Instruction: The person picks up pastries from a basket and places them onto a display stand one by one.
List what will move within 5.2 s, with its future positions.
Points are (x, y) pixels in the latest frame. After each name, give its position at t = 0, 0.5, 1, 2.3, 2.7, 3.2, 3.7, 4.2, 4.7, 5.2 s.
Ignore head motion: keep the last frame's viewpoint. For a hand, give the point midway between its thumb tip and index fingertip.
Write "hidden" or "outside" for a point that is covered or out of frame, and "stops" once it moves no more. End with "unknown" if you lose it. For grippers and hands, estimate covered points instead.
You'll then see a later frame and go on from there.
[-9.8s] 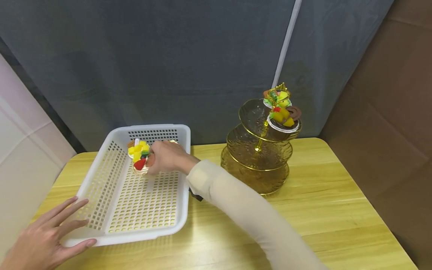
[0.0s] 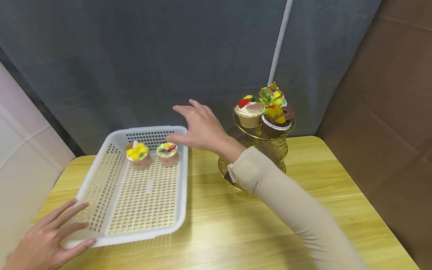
white cupcake with kiwi and strawberry: (167, 153) (167, 153) (167, 153) (166, 152) (165, 152) (164, 152) (161, 152) (160, 149) (159, 143) (160, 140)
right hand: (162, 124) (158, 136) (160, 143) (161, 156) (160, 157) (160, 156) (156, 153) (155, 149) (153, 143) (153, 141)

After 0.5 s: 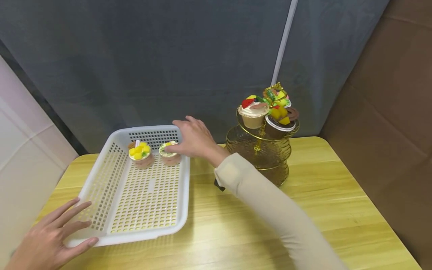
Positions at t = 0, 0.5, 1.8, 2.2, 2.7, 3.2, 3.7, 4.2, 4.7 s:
white cupcake with kiwi and strawberry: (169, 152) (169, 152) (169, 151) (168, 151) (167, 151) (163, 152) (162, 149) (162, 142) (162, 140)
right hand: (161, 135) (162, 142) (164, 156) (163, 156) (162, 156) (159, 153) (157, 149) (155, 143) (155, 140)

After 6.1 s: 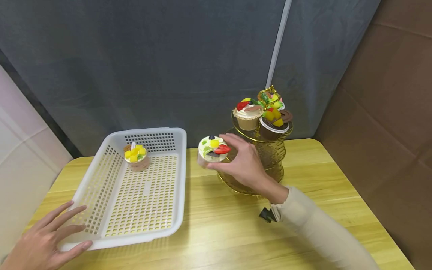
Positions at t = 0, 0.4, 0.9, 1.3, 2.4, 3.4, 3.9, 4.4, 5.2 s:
white cupcake with kiwi and strawberry: (213, 151) (225, 150) (234, 151) (240, 148) (250, 152) stops
right hand: (205, 151) (216, 150) (225, 151) (229, 151) (239, 153) (244, 157) (238, 163) (212, 172) (168, 156)

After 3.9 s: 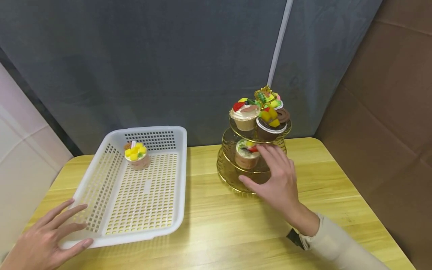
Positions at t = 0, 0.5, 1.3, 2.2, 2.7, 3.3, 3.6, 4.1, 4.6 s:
right hand: (238, 162) (212, 171) (168, 155) (125, 135) (113, 132) (123, 140) (126, 145) (129, 156) (130, 159)

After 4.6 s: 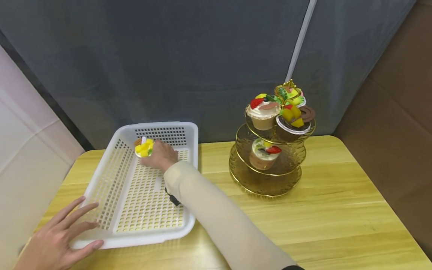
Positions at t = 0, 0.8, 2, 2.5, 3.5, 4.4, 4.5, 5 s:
cupcake with yellow mango cubes: (144, 149) (144, 149) (140, 151) (133, 143) (156, 145) (210, 172) (217, 173) (258, 177)
right hand: (139, 156) (140, 155) (137, 158) (131, 149) (152, 146) (205, 170) (213, 171) (251, 177)

